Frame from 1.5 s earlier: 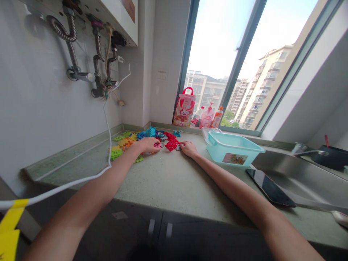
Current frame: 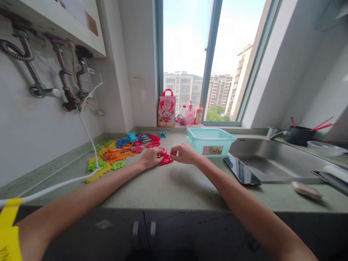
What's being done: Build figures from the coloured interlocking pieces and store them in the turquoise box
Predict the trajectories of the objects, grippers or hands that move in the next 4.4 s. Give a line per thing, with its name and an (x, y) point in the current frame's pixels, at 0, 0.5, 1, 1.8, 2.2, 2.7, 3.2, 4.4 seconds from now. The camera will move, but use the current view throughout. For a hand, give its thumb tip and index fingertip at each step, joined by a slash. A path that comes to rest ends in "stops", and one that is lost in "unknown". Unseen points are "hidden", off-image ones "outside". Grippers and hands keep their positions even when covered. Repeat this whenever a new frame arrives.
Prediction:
red interlocking piece: hidden hidden hidden hidden (156, 152) (155, 147) (163, 156) hidden
left hand: (163, 157)/(164, 157) (164, 156)/(164, 157) (164, 156)/(161, 161) (162, 155)/(165, 151) (158, 156)/(159, 151) (156, 151)/(158, 142) (164, 156)/(161, 155) (156, 151)/(158, 149)
right hand: (172, 156)/(172, 157) (168, 163)/(168, 163) (167, 163)/(168, 163) (171, 152)/(168, 150) (170, 155)/(169, 154) (177, 154)/(176, 150) (172, 147)/(171, 146) (168, 153)/(167, 150)

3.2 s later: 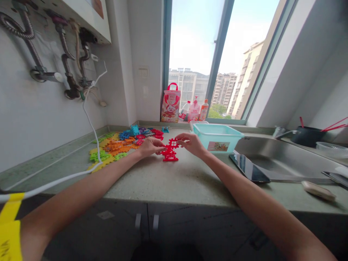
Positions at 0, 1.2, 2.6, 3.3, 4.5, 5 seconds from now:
left hand: (168, 149)/(165, 149) (160, 144)/(161, 143) (147, 136)/(147, 130) (147, 142)/(144, 137) (168, 147)/(171, 136) (166, 151)/(168, 147)
right hand: (176, 141)/(175, 140) (172, 147)/(171, 143) (174, 142)/(171, 142) (175, 144)/(174, 144) (172, 140)/(171, 140) (176, 136)/(176, 138)

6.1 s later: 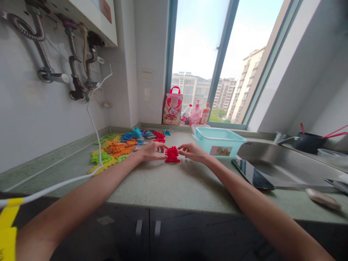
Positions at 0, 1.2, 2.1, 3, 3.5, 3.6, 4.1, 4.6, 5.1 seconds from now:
bunch of red interlocking pieces: (159, 137) (159, 137) (159, 137) (158, 137) (157, 137) (159, 138) (175, 143) (185, 148) (187, 147)
left hand: (166, 156)/(168, 150) (156, 146)/(157, 143) (160, 147)/(163, 145) (148, 147)/(152, 143) (148, 147)/(153, 144) (148, 146)/(152, 144) (151, 143)/(152, 142) (156, 141)/(158, 143) (158, 132)/(159, 133)

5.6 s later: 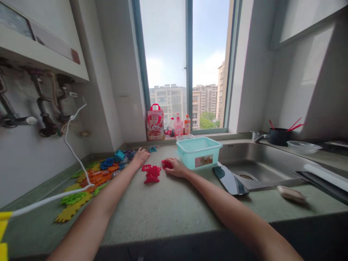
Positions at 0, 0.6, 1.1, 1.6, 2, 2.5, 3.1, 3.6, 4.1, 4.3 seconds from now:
bunch of red interlocking pieces: (167, 165) (161, 167) (158, 170) (157, 173) stops
red interlocking piece: hidden hidden (165, 167) (164, 165) (162, 158) (159, 158) (152, 166) hidden hidden hidden
right hand: (165, 170)/(162, 164) (166, 167)/(166, 166) (169, 167)/(167, 168) (167, 166)/(166, 167) (166, 160)/(162, 158) (162, 159)/(160, 155) (156, 166)/(151, 164) (155, 170)/(149, 169) (157, 170)/(151, 168) (165, 162)/(160, 159)

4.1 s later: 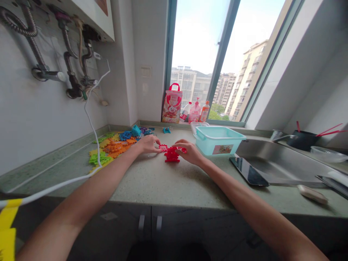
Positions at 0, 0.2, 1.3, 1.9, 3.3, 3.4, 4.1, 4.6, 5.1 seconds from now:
red square lattice piece: (163, 148) (162, 140) hidden hidden hidden hidden hidden hidden hidden
red square window piece: hidden hidden (182, 147) (176, 141) hidden hidden hidden hidden hidden
left hand: (161, 150)/(159, 146) (159, 144)/(158, 139) (170, 158)/(172, 144) (168, 159)/(172, 143) (168, 145)/(169, 141) (168, 146)/(169, 141) (173, 152)/(175, 144) (173, 157)/(176, 149) (175, 154)/(176, 148)
right hand: (177, 149)/(172, 146) (184, 142)/(179, 139) (183, 149)/(182, 148) (181, 146)/(178, 140) (184, 151)/(182, 151) (184, 151)/(183, 151) (180, 150)/(179, 149) (182, 146)/(181, 142) (179, 148)/(175, 140)

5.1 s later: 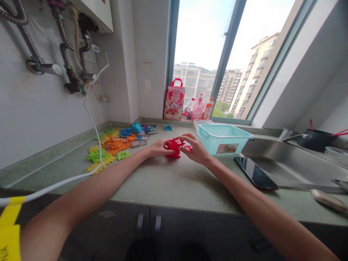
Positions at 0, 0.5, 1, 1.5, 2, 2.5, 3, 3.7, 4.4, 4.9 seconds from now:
red square patterned piece: (182, 145) (175, 144) hidden hidden hidden hidden hidden hidden hidden hidden
red interlocking piece: hidden hidden (189, 148) (188, 146) (185, 140) (176, 143) hidden hidden hidden hidden
red interlocking piece: hidden hidden hidden hidden hidden hidden hidden (187, 149) (188, 141) (177, 144)
left hand: (176, 153)/(177, 146) (171, 148)/(175, 139) (172, 152)/(175, 141) (172, 149)/(174, 140) (170, 148)/(174, 140) (169, 145)/(173, 139) (169, 147)/(173, 139) (169, 142)/(173, 138) stops
right hand: (180, 147)/(176, 138) (176, 151)/(173, 144) (188, 146)/(183, 138) (186, 149)/(182, 141) (184, 139)/(182, 131) (178, 149)/(174, 142) (187, 142)/(182, 137) (186, 151)/(184, 149) (187, 143)/(186, 135) (178, 150)/(171, 141)

